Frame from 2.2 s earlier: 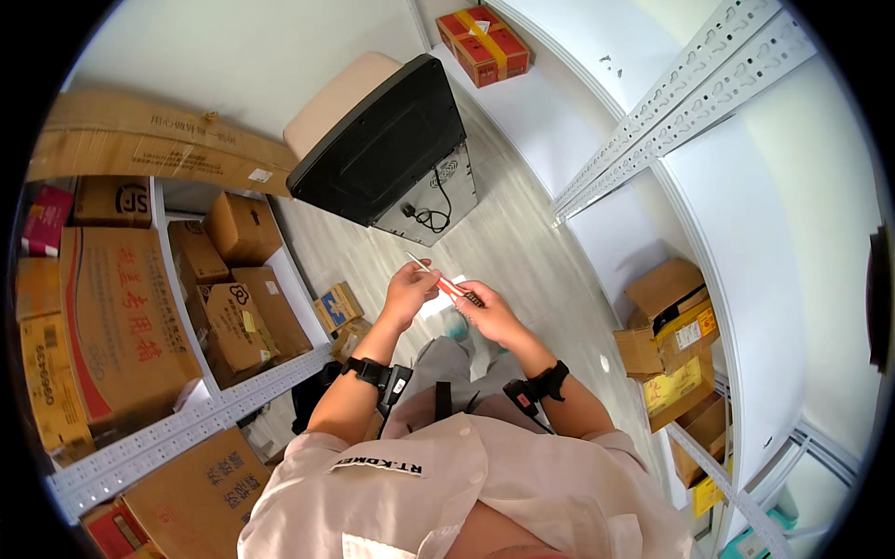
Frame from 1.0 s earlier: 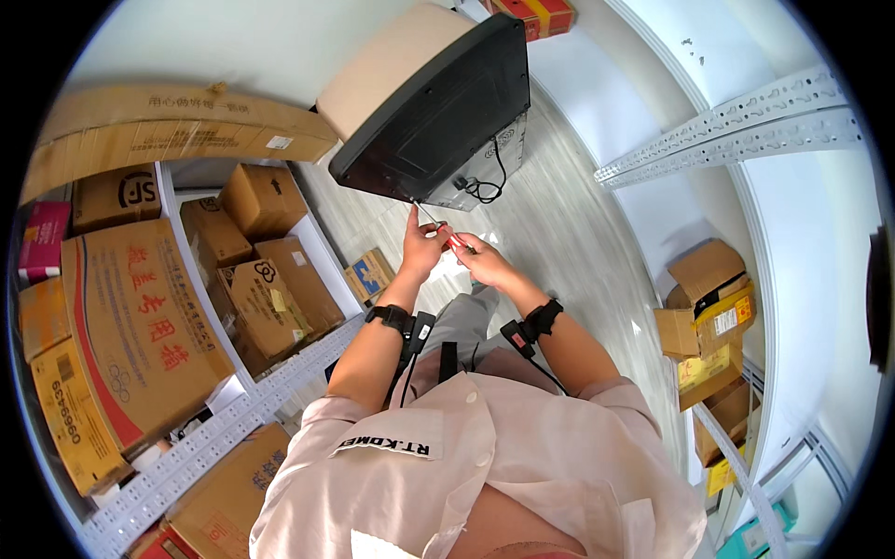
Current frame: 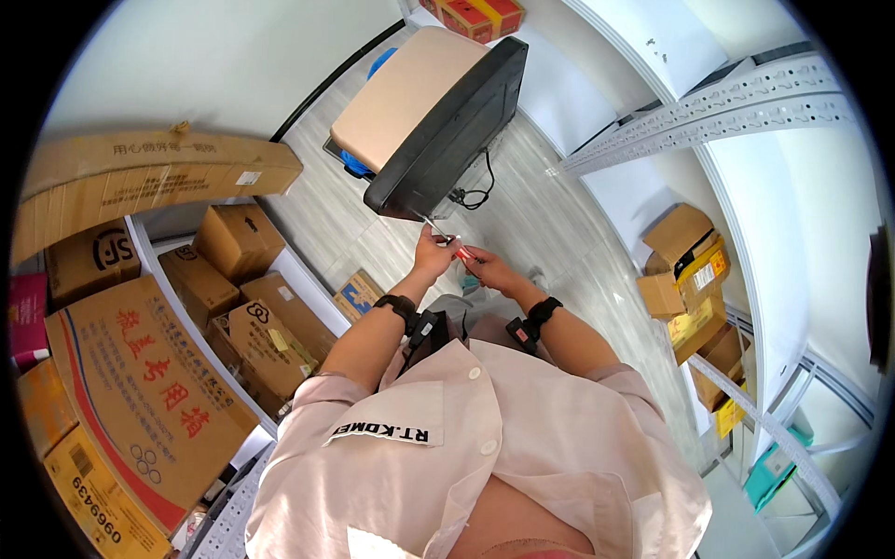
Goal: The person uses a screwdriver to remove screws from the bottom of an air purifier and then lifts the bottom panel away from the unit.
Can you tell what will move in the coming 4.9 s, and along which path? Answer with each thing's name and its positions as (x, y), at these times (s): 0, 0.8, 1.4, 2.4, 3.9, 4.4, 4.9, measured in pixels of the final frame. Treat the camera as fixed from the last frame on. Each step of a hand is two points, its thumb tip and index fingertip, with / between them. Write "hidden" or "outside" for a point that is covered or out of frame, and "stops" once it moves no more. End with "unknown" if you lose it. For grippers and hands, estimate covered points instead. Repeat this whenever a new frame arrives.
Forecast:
left hand: (458, 240)/(437, 223) (458, 239)/(446, 239) (458, 239)/(423, 225) (460, 237)/(446, 231) (461, 235)/(429, 221) (459, 237)/(428, 222) (462, 239)/(447, 243)

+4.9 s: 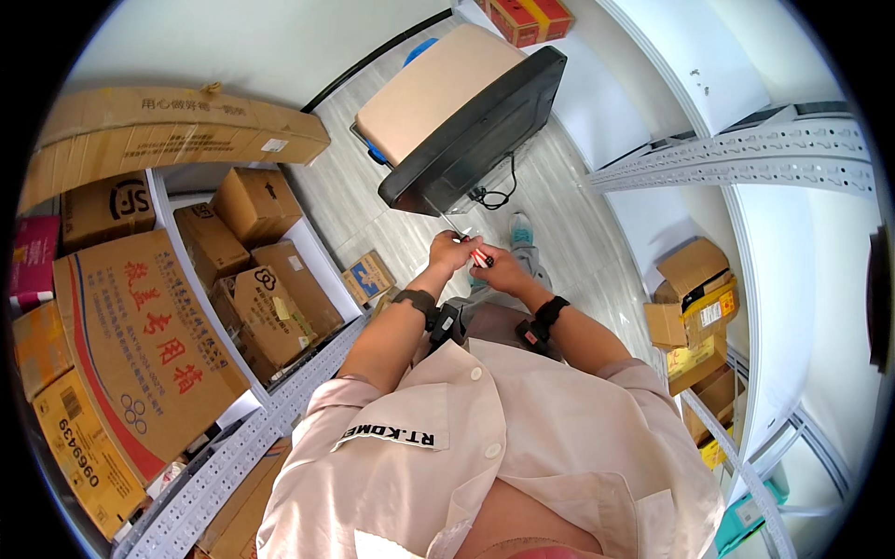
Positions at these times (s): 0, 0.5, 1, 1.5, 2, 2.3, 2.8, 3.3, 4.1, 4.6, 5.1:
right hand: (470, 270)/(468, 254) (487, 250)/(482, 265) (476, 265)/(488, 259) (483, 261)/(487, 263) (488, 261)/(487, 267) (487, 265)/(488, 269) (484, 259)/(488, 271) (479, 266)/(490, 267) (481, 270)/(488, 268) (478, 279)/(486, 269) (480, 278)/(485, 264)

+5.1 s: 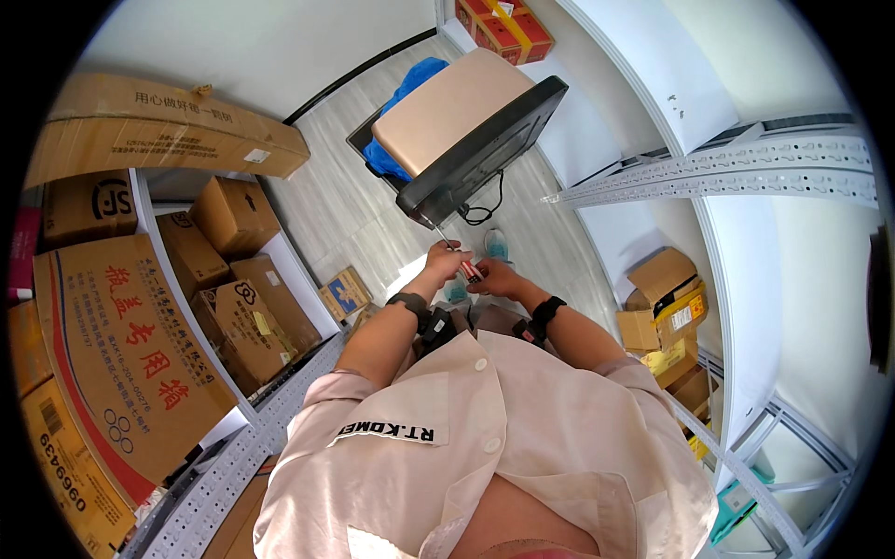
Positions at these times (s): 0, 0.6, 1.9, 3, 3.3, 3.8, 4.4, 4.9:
screwdriver with stars-and-stripes handle: (464, 264) (462, 264) (466, 261) (471, 261) (469, 261) (463, 265) (462, 261) (505, 264)
left hand: (470, 254)/(458, 247) (465, 251)/(456, 240) (467, 252)/(458, 241) (472, 253)/(462, 246) (468, 251)/(460, 241) (467, 247)/(458, 250) (430, 228)/(438, 227) (484, 219)/(486, 224)
right hand: (468, 290)/(472, 277) (467, 284)/(467, 278) (470, 282)/(473, 272) (470, 280)/(476, 261) (474, 281)/(474, 271) (462, 282)/(473, 268) (469, 277)/(470, 273) (507, 283)/(506, 280)

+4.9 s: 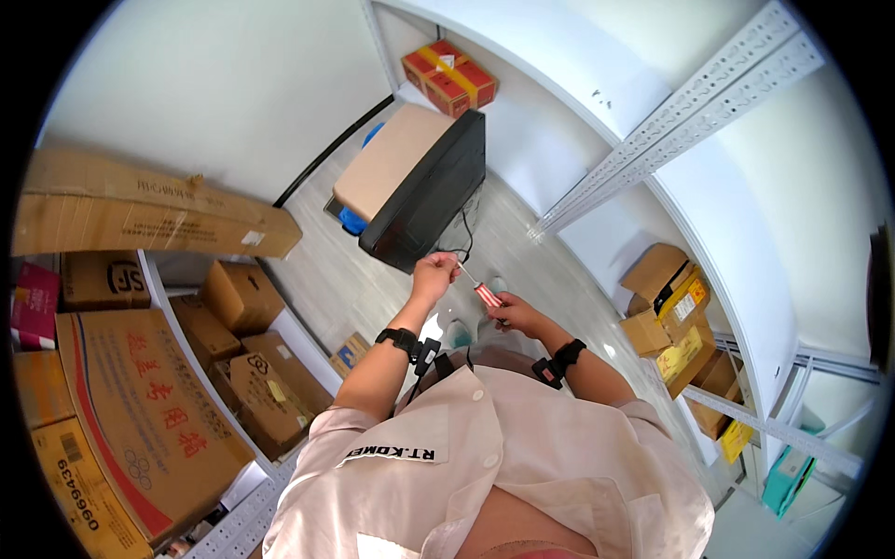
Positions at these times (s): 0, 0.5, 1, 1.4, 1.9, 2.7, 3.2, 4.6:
screwdriver with stars-and-stripes handle: (482, 292) (572, 243) (619, 195) (625, 189) (622, 189) (551, 177) (537, 309) (469, 336)
small metal screw: (456, 260) (548, 158) (600, 116) (600, 109) (602, 110) hidden hidden hidden
left hand: (454, 255)/(457, 259) (550, 159)/(547, 163) (601, 117)/(598, 116) (599, 116)/(599, 116) (602, 116)/(598, 112) (564, 179)/(559, 165) (546, 318)/(548, 300) (480, 340)/(478, 331)
right hand: (488, 308)/(488, 307) (564, 259)/(567, 261) (616, 207)/(618, 211) (622, 200)/(623, 204) (621, 203)/(621, 204) (550, 227)/(532, 207) (519, 320)/(515, 307) (561, 438)/(573, 426)

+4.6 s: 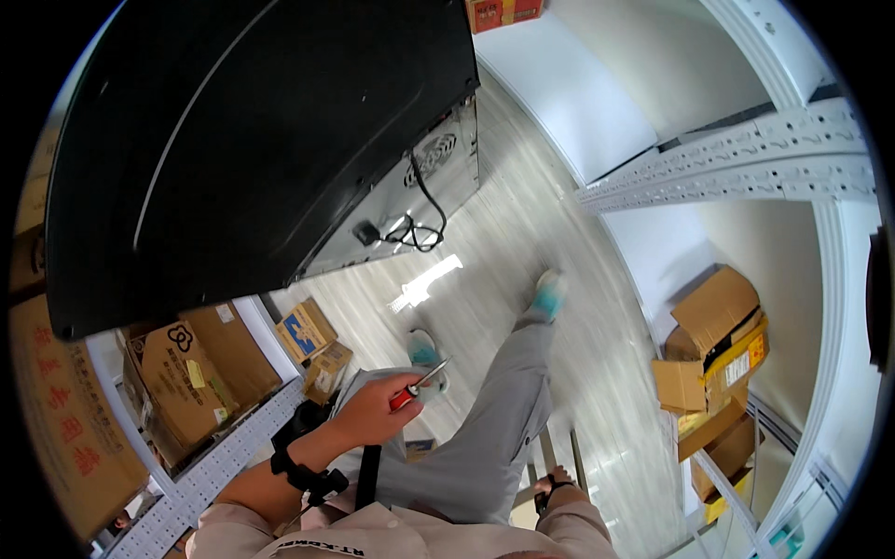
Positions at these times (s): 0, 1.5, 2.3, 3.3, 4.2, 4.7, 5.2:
screwdriver with stars-and-stripes handle: (406, 395) (430, 272) (448, 276) (437, 233) (438, 227) (432, 239) (423, 232)
left hand: (423, 409)/(426, 386) (449, 275)/(455, 252) (428, 262)/(381, 235) (422, 206)/(373, 179) (423, 208)/(362, 182) (419, 212)/(365, 182) (403, 207)/(409, 198)
right hand: (538, 486)/(557, 471) (581, 212)/(584, 204) (476, 319)/(459, 273) (452, 286)/(440, 221) (467, 243)/(440, 213) (454, 260)/(432, 219) (460, 283)/(426, 243)

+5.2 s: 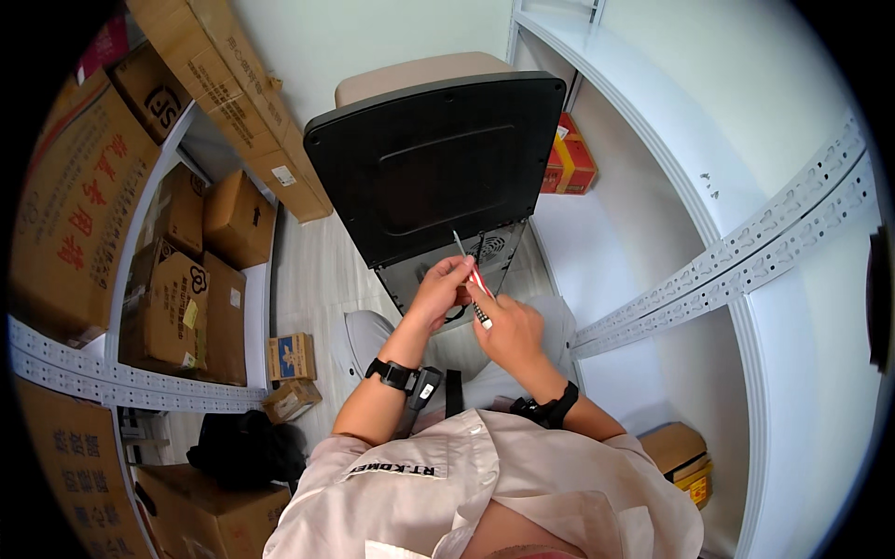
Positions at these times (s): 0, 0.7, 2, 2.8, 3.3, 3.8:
left hand: (472, 260)/(471, 263) (482, 266)/(486, 270) (481, 269)/(487, 263) (482, 282)/(487, 281) stops
right hand: (482, 322)/(476, 284) (487, 317)/(488, 287) (481, 319)/(491, 282) (485, 318)/(493, 288) (489, 311)/(500, 287) (491, 307)/(506, 276)

